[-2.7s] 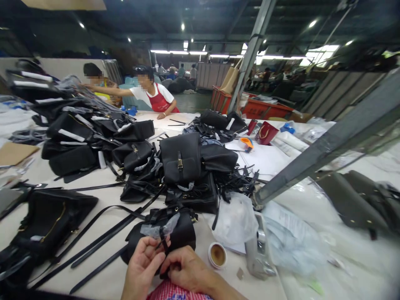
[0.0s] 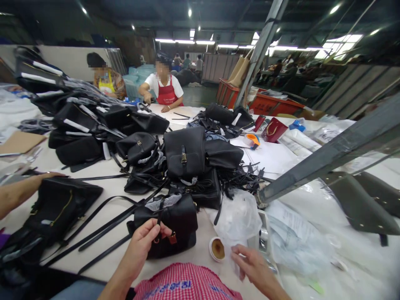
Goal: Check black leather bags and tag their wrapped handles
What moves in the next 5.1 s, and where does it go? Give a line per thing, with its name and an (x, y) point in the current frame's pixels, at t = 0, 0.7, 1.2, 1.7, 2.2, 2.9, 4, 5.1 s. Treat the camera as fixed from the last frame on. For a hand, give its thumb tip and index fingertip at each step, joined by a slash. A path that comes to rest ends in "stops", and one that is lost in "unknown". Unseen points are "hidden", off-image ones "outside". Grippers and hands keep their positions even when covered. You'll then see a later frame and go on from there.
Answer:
black leather bag with wrapped handle: (166, 227) (157, 234) (158, 229) (158, 234) stops
small translucent white tissue sheet: (238, 260) (177, 248) (174, 243) (165, 257) (163, 252) (163, 261) stops
left hand: (162, 223)/(166, 230) (156, 247)/(158, 252) (161, 239)/(160, 245) (157, 244)/(160, 251) (157, 246)/(158, 255) (157, 244)/(148, 243) (155, 255)/(156, 253) (142, 255)/(153, 253)
right hand: (233, 252)/(231, 259) (179, 241)/(186, 247) (182, 238)/(187, 240) (166, 245)/(171, 248) (161, 241)/(169, 244) (156, 247)/(163, 248) (154, 241)/(164, 241) (157, 238)/(163, 233)

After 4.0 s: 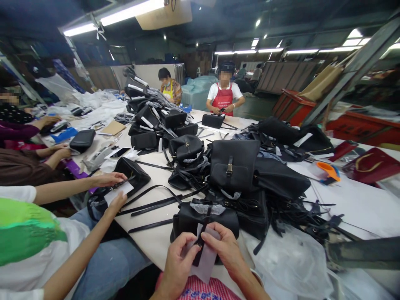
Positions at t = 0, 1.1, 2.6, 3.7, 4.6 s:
small translucent white tissue sheet: (204, 253) (205, 252) (228, 230) (223, 239) (224, 246)
left hand: (198, 245)/(199, 245) (189, 239)/(196, 244) (223, 226)/(223, 228) (223, 234)/(221, 239) (221, 247)/(223, 248)
right hand: (201, 233)/(208, 238) (203, 231)/(207, 230) (234, 245)/(229, 247) (231, 255)/(235, 270) (228, 254)/(231, 259)

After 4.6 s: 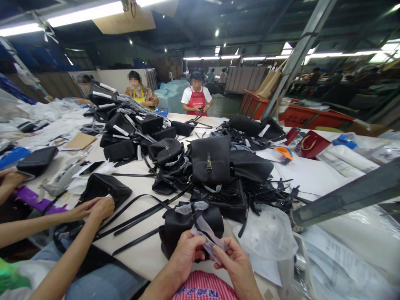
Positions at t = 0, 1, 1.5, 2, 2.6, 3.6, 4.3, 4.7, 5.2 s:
small translucent white tissue sheet: (210, 239) (209, 235) (207, 230) (197, 237) (194, 251) (192, 254) (191, 244) (193, 241) (199, 239)
left hand: (208, 241)/(210, 242) (204, 227)/(207, 226) (202, 222)/(207, 221) (197, 230)/(202, 233) (196, 238)/(199, 241) (193, 241)/(189, 240) (192, 243)/(188, 235) (192, 246)/(189, 234) (196, 236)/(190, 228)
right hand: (215, 245)/(218, 250) (220, 243)/(215, 232) (215, 254)/(204, 245) (203, 265)/(189, 260) (208, 239)/(205, 245) (197, 238)/(192, 242) (194, 257)/(190, 233) (197, 250)/(196, 235) (195, 261)/(200, 242)

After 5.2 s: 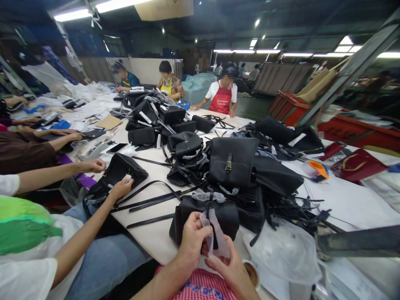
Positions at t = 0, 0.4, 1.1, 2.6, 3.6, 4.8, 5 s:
black leather bag with wrapped handle: (205, 220) (207, 217) (207, 215) (203, 232) stops
small translucent white tissue sheet: (213, 234) (216, 227) (213, 223) (199, 238) (199, 233) (205, 227) (206, 228)
left hand: (211, 231)/(205, 222) (215, 224)/(206, 217) (213, 219)/(207, 213) (200, 238)/(198, 237) (201, 228)/(195, 234) (202, 230)/(209, 227) (205, 230)/(208, 230)
right hand: (209, 255)/(213, 237) (209, 246)/(219, 231) (223, 236)/(218, 229) (201, 231)/(206, 239) (207, 233)/(202, 239) (208, 218)/(213, 225) (207, 218)/(213, 222)

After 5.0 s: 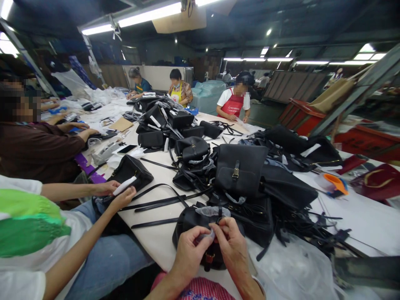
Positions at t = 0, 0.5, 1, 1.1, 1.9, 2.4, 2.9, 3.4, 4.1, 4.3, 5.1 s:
black leather bag with wrapped handle: (209, 237) (209, 235) (215, 225) (215, 225) (219, 222) (213, 222) (210, 226) (210, 227) (209, 227) (209, 228) (211, 230)
small translucent white tissue sheet: (211, 234) (210, 231) (211, 218) (212, 216) (215, 213) (214, 213) (209, 225) (208, 225) (209, 224) (209, 225) (208, 241)
left hand: (210, 236)/(213, 237) (210, 231)/(210, 239) (215, 220)/(209, 221) (216, 218)/(210, 219) (218, 214)/(212, 214) (215, 213)/(213, 220) (213, 221)/(215, 227) (210, 225)/(212, 218) (211, 224)/(203, 226) (210, 223)/(201, 224) (209, 237)/(209, 235)
right hand: (213, 224)/(219, 230) (214, 226)/(219, 225) outside outside unknown

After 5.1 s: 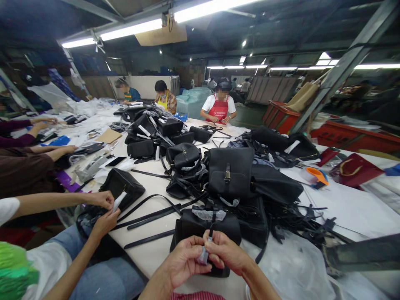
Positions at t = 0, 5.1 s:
black leather bag with wrapped handle: (207, 241) (193, 219)
left hand: (205, 249)/(206, 246) (180, 232)/(177, 230)
right hand: (205, 243)/(208, 247) (288, 282)/(282, 270)

